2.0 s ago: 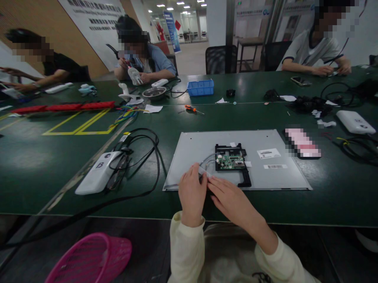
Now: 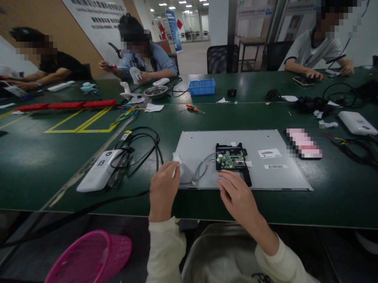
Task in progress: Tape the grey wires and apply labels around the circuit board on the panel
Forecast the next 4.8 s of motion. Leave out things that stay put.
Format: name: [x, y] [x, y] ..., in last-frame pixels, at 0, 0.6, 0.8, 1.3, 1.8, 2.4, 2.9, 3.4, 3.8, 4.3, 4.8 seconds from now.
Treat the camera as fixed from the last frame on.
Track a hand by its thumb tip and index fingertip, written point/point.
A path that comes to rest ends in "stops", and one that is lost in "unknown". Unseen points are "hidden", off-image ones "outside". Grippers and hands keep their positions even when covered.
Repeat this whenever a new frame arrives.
small white tape piece: [249, 164] [249, 164] [249, 164] [248, 161] [281, 151] [273, 151] stops
small white tape piece: [233, 144] [233, 144] [233, 144] [233, 144] [233, 144] [234, 144] [257, 138] stops
left hand: [179, 168]/[181, 164] [219, 175]/[220, 162] [223, 178]/[225, 164] [225, 179]/[227, 165] [225, 179]/[228, 165] [225, 181]/[227, 165] [225, 180]/[227, 165] [227, 166]/[231, 146] [229, 160]/[232, 141] [228, 167]/[230, 142] [223, 171]/[229, 143]
right hand: [225, 188]/[215, 182] [231, 184]/[223, 179] [250, 170]/[244, 163] [252, 164]/[248, 160] [278, 153]/[277, 149] [235, 146]/[232, 146] [262, 139]/[257, 138] [239, 163]/[234, 140] [239, 167]/[233, 141] [238, 167]/[231, 143] [237, 167]/[231, 144]

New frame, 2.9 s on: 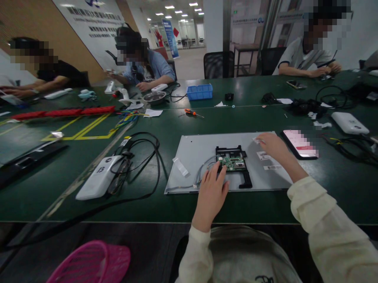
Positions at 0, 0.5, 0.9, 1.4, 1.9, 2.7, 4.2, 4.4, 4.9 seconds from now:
left hand: [226, 182]/[228, 167] [228, 168]/[231, 148] [229, 163]/[232, 144] [229, 169]/[230, 145] [224, 173]/[228, 145] stops
right hand: [261, 141]/[255, 140] [239, 165]/[233, 142] [239, 169]/[233, 144] [238, 169]/[231, 145] [238, 169]/[230, 146] [237, 170]/[230, 147] [256, 140]/[253, 141] [254, 142]/[251, 142] [270, 159]/[267, 153]

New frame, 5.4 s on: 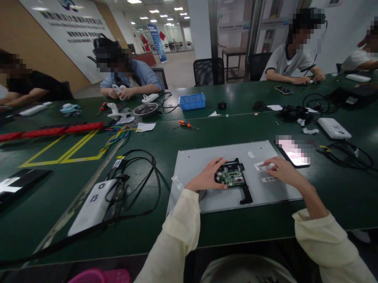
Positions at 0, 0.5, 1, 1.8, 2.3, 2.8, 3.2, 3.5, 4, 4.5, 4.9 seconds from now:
small white tape piece: [266, 166] [259, 166] [255, 167] [231, 161] stops
small white tape piece: [251, 155] [251, 155] [251, 155] [251, 155] [252, 154] [252, 153] [253, 155] [253, 160] [250, 166] [254, 166] [253, 171]
right hand: [268, 170]/[264, 166] [258, 165]/[258, 164] [259, 170]/[255, 167] [234, 163]/[232, 165] [248, 156]/[242, 152] [252, 156]/[249, 152] [255, 157]/[252, 155] [256, 162]/[251, 160] [251, 170]/[247, 164] [255, 166]/[251, 160] [253, 170]/[253, 169]

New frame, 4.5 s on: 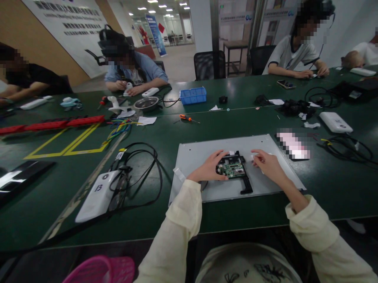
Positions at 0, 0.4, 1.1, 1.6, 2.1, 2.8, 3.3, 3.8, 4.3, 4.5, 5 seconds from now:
long white tape strip: [179, 175] [179, 175] [179, 175] [179, 175] [179, 175] [179, 175] [182, 176] [196, 179] [202, 184] stops
small white tape piece: [253, 158] [252, 163] [246, 168] [248, 169] [248, 169] stops
right hand: [255, 158]/[250, 153] [252, 162]/[252, 161] [247, 167]/[248, 168] [249, 167]/[250, 167] [247, 170]/[247, 168] [256, 173]/[254, 171] [246, 186]/[242, 185] [243, 189]/[237, 187] [216, 205]/[208, 192] stops

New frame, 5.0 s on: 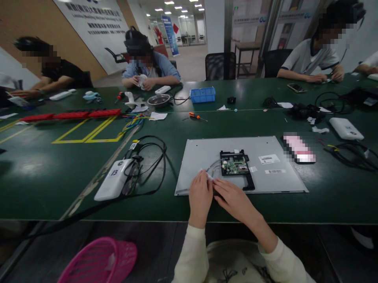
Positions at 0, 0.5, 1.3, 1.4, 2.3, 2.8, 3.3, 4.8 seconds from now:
long white tape strip: [208, 176] [209, 178] [208, 177] [209, 176] [207, 176] [208, 176] [204, 172] [196, 161]
small white tape piece: [253, 169] [253, 169] [253, 169] [253, 169] [253, 169] [253, 169] [250, 166] [280, 159]
left hand: [209, 181]/[209, 173] [209, 180]/[208, 171] [209, 179]/[209, 171] [209, 179]/[209, 170] [209, 178]/[204, 167] [209, 181]/[205, 167] [210, 185]/[217, 177] [236, 176]/[236, 163]
right hand: [218, 197]/[210, 185] [218, 197]/[211, 186] [218, 196]/[210, 185] [218, 196]/[210, 184] [217, 196]/[210, 186] [230, 191]/[222, 185] [254, 171]/[248, 166] [275, 162]/[272, 160]

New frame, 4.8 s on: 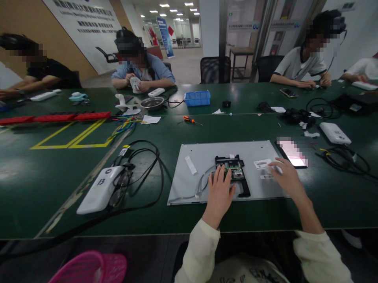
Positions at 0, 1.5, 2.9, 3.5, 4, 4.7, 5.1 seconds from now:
small white tape piece: [232, 156] [232, 156] [232, 156] [232, 156] [254, 156] [241, 162] [235, 162]
green circuit board in black frame: [230, 171] [230, 171] [232, 180] stops
left hand: [233, 184]/[232, 171] [233, 187]/[231, 171] [229, 195]/[228, 182] [227, 193]/[229, 185] [229, 196]/[230, 186] [231, 199]/[233, 187] [231, 198]/[233, 187]
right hand: [271, 169]/[268, 166] [246, 167]/[244, 158] [248, 191]/[246, 176] [249, 192]/[242, 183] [256, 165]/[254, 159] [244, 163]/[240, 161] [241, 165]/[236, 163]

